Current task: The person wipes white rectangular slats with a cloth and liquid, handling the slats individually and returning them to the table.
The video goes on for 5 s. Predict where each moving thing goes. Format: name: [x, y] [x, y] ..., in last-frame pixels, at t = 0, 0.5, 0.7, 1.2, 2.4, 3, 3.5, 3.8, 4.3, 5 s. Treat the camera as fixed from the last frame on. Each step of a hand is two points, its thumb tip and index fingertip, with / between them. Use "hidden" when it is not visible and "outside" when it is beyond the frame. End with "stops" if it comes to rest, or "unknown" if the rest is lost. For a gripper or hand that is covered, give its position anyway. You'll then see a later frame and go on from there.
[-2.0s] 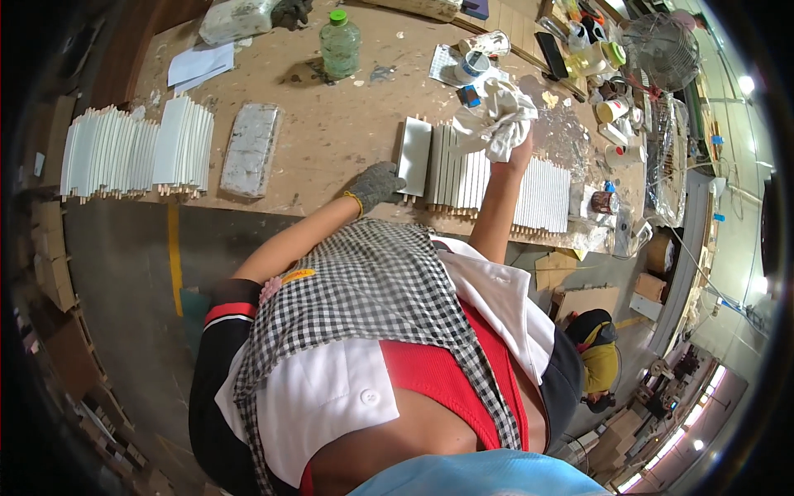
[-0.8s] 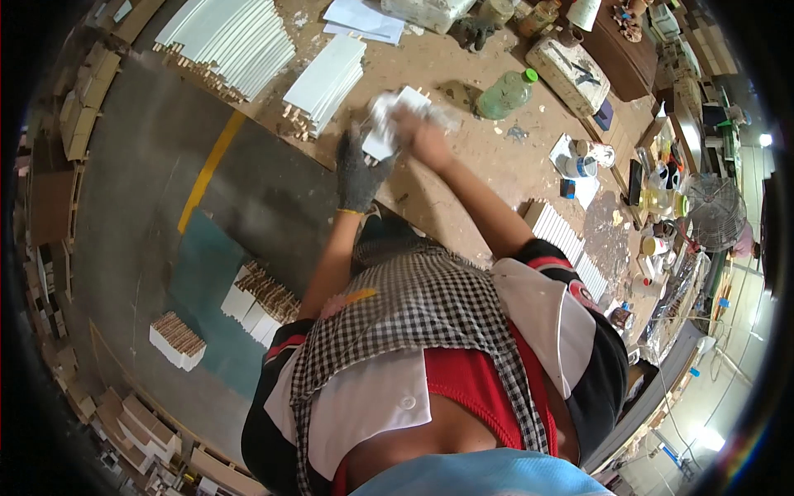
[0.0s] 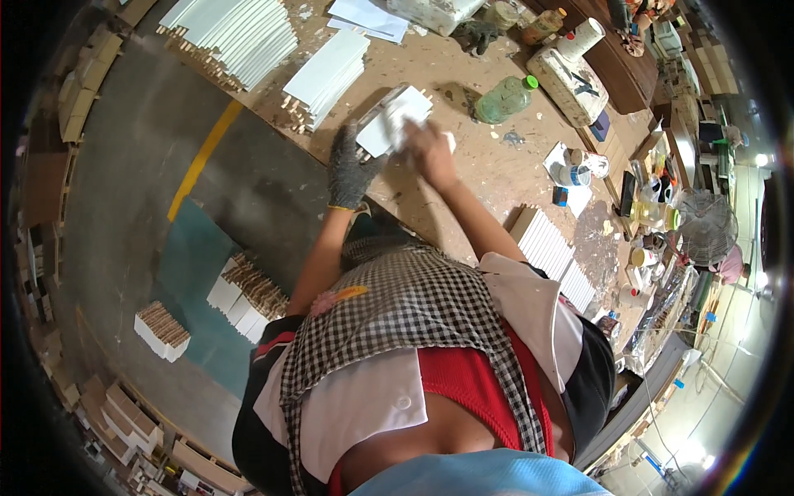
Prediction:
white cloth: [407, 124] [475, 141] [475, 141] [475, 141] [475, 141] [475, 141] [476, 140] [454, 141] [501, 100] [550, 144]
clear bottle with green cap: [505, 99] [505, 99] [505, 99] [505, 99] [505, 99] [505, 99] [505, 99] [505, 99] [505, 99] [544, 104]
small metal scraper blade: [469, 99] [453, 102] [446, 104] [428, 108] [418, 120] [375, 134] [456, 88] stops
right hand: [412, 147]/[405, 137] [468, 107]/[468, 109] [461, 100]/[461, 98] [426, 118]/[424, 115] [417, 127]/[418, 120] [379, 146]/[378, 134] [450, 126]/[451, 108] [420, 129]/[417, 123] [497, 96]/[498, 92] [574, 130]/[564, 123]

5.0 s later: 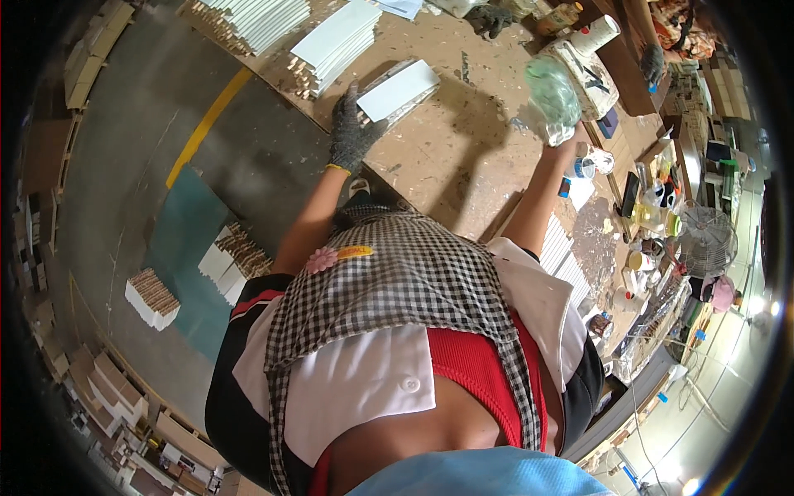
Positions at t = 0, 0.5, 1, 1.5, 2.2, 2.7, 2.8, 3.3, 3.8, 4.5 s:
white cloth: [555, 129] [545, 89] [414, 93] [413, 74] [468, 95] [391, 88] [383, 109] [440, 72] [400, 115] [424, 78]
white slats with dowel ends: [397, 91] [397, 93] [386, 106] [387, 106] [383, 92] [395, 97] [397, 92] [392, 102] [394, 93] [383, 106]
clear bottle with green cap: [551, 92] [516, 97] stops
left hand: [391, 123]/[354, 84] [391, 126]/[356, 87] [384, 133]/[356, 94] [386, 129]/[359, 95] [372, 122]/[343, 97] [381, 137]/[353, 104] [379, 136]/[354, 102] stops
right hand: [580, 119]/[570, 113] [535, 85]/[554, 81] [407, 110]/[403, 93] [405, 98]/[402, 87] [485, 86]/[481, 83] [382, 127]/[374, 106] [385, 134]/[374, 114] [423, 106]/[420, 78] [407, 135]/[387, 113] [408, 114]/[401, 87]

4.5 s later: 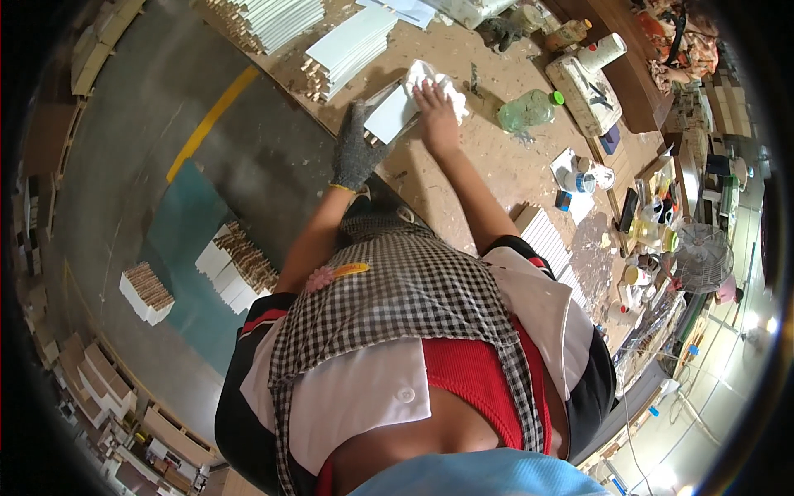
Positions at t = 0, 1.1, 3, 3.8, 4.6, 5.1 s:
white cloth: [434, 87] [422, 153] [480, 113] stops
white slats with dowel ends: [392, 113] [435, 86] [378, 101] [386, 110] [387, 107] [374, 119]
small blue sanding block: [563, 200] [563, 200] [570, 197] [421, 71] [432, 66] [349, 106]
left hand: [390, 141]/[363, 102] [432, 104]/[421, 75] [374, 142]/[357, 104] [356, 140]/[363, 102] [368, 140]/[361, 98] [369, 136]/[354, 124]
right hand: [416, 122]/[410, 95] [440, 162]/[429, 151] [552, 193]/[560, 199] [423, 78]/[410, 64] [439, 72]/[426, 58] [362, 111]/[344, 100]

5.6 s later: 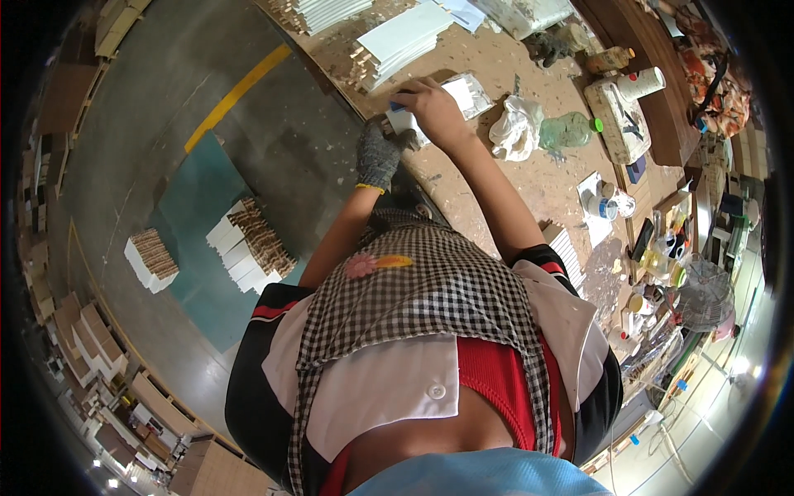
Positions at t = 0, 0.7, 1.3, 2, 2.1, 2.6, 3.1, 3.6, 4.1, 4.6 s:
white cloth: [516, 128] [516, 128] [516, 128] [516, 128] [516, 128] [516, 128] [516, 128] [516, 128] [518, 113] [446, 126]
white slats with dowel ends: [416, 113] [413, 111] [416, 115] [424, 109] [428, 107] [428, 105] [426, 105] [428, 99] [428, 101] [444, 95]
small blue sanding block: [398, 103] [399, 96] [399, 104] [443, 77] [481, 68] [481, 78] [512, 101] [586, 222] [587, 232] [587, 232]
left hand: [414, 134]/[395, 119] [407, 126]/[391, 116] [416, 132]/[400, 119] [412, 132]/[393, 121] [414, 132]/[393, 121] [410, 131]/[391, 124] [406, 130]/[388, 120] [395, 128]/[384, 97] [397, 130]/[384, 98] [392, 159]/[378, 125]
right hand: [413, 103]/[396, 95] [415, 99]/[395, 91] [414, 103]/[398, 98] [449, 79]/[439, 68] [481, 75]/[476, 61] [488, 81]/[475, 67] [502, 114]/[510, 88] [584, 221]/[592, 230] [479, 118]/[495, 109] [389, 140]/[389, 123]

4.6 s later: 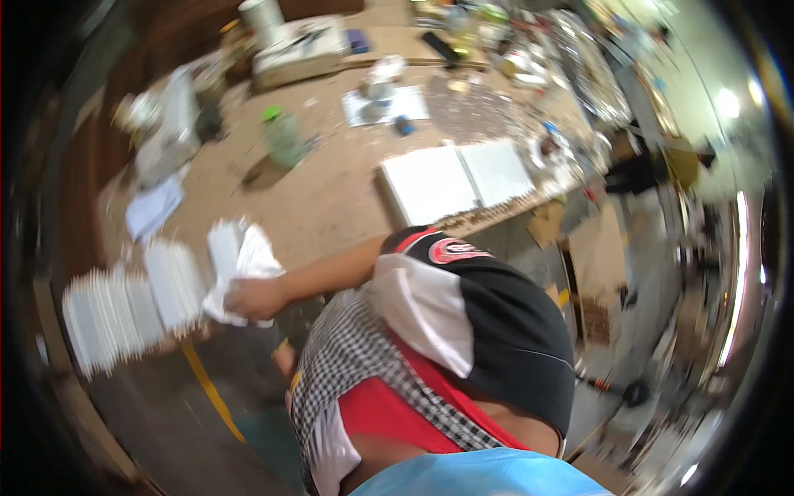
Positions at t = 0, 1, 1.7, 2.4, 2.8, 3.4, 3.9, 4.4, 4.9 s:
white cloth: [248, 268] [214, 237] [220, 261] [209, 237] [253, 218] [321, 269] [429, 195] [487, 169] [358, 90]
white slats with dowel ends: [226, 254] [226, 280] [243, 279] [241, 292] [273, 295] [167, 277] [159, 292] stops
white slats with dowel ends: hidden hidden hidden hidden hidden hidden [388, 186] [389, 190] [373, 203]
left hand: [270, 317]/[242, 315] [254, 287]/[214, 303] [261, 302]/[256, 295] [254, 311]/[258, 299] [260, 331]/[262, 320] [192, 297]/[155, 302] [379, 227]/[365, 211] [396, 223]/[387, 224] [377, 223]/[368, 227]
right hand: [249, 323]/[237, 317] [229, 235]/[225, 232] [229, 258]/[222, 248] [208, 220]/[207, 217] [245, 206]/[245, 199] [309, 241]/[319, 247] [455, 174]/[435, 171] [514, 166]/[502, 158] [374, 79]/[369, 74]

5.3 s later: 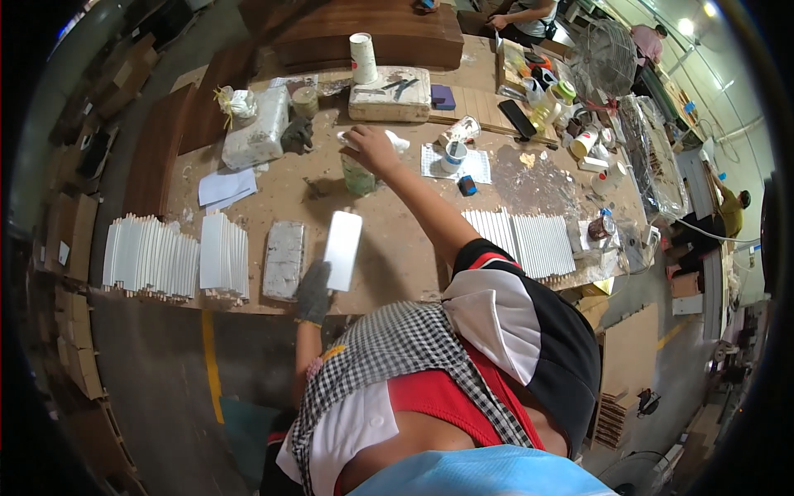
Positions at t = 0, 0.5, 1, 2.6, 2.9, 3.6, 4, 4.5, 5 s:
white cloth: [382, 140] [417, 171] [409, 149] [296, 206] [282, 228] [280, 274] [285, 220] [285, 265] [278, 262]
white slats with dowel ends: [341, 249] [286, 255] [286, 258] [285, 267] [290, 267] [283, 245] [283, 265] [277, 246] [273, 246]
clear bottle with green cap: [359, 171] [389, 147] [367, 163] [357, 172] stops
left hand: [324, 266]/[328, 264] [281, 270]/[271, 270] [277, 280]/[275, 284] [281, 284]/[276, 276] [272, 287]/[283, 276] [273, 287]/[283, 274] [265, 294]/[276, 281] [273, 276]/[286, 261] [294, 289]/[284, 282]
right hand: [343, 155]/[346, 140] [434, 140]/[423, 139] [403, 142]/[408, 135] [288, 191]/[292, 189] [289, 241]/[285, 233] [294, 283]/[287, 275] [280, 217]/[285, 216] [294, 295]/[280, 286] [279, 288]/[268, 282]

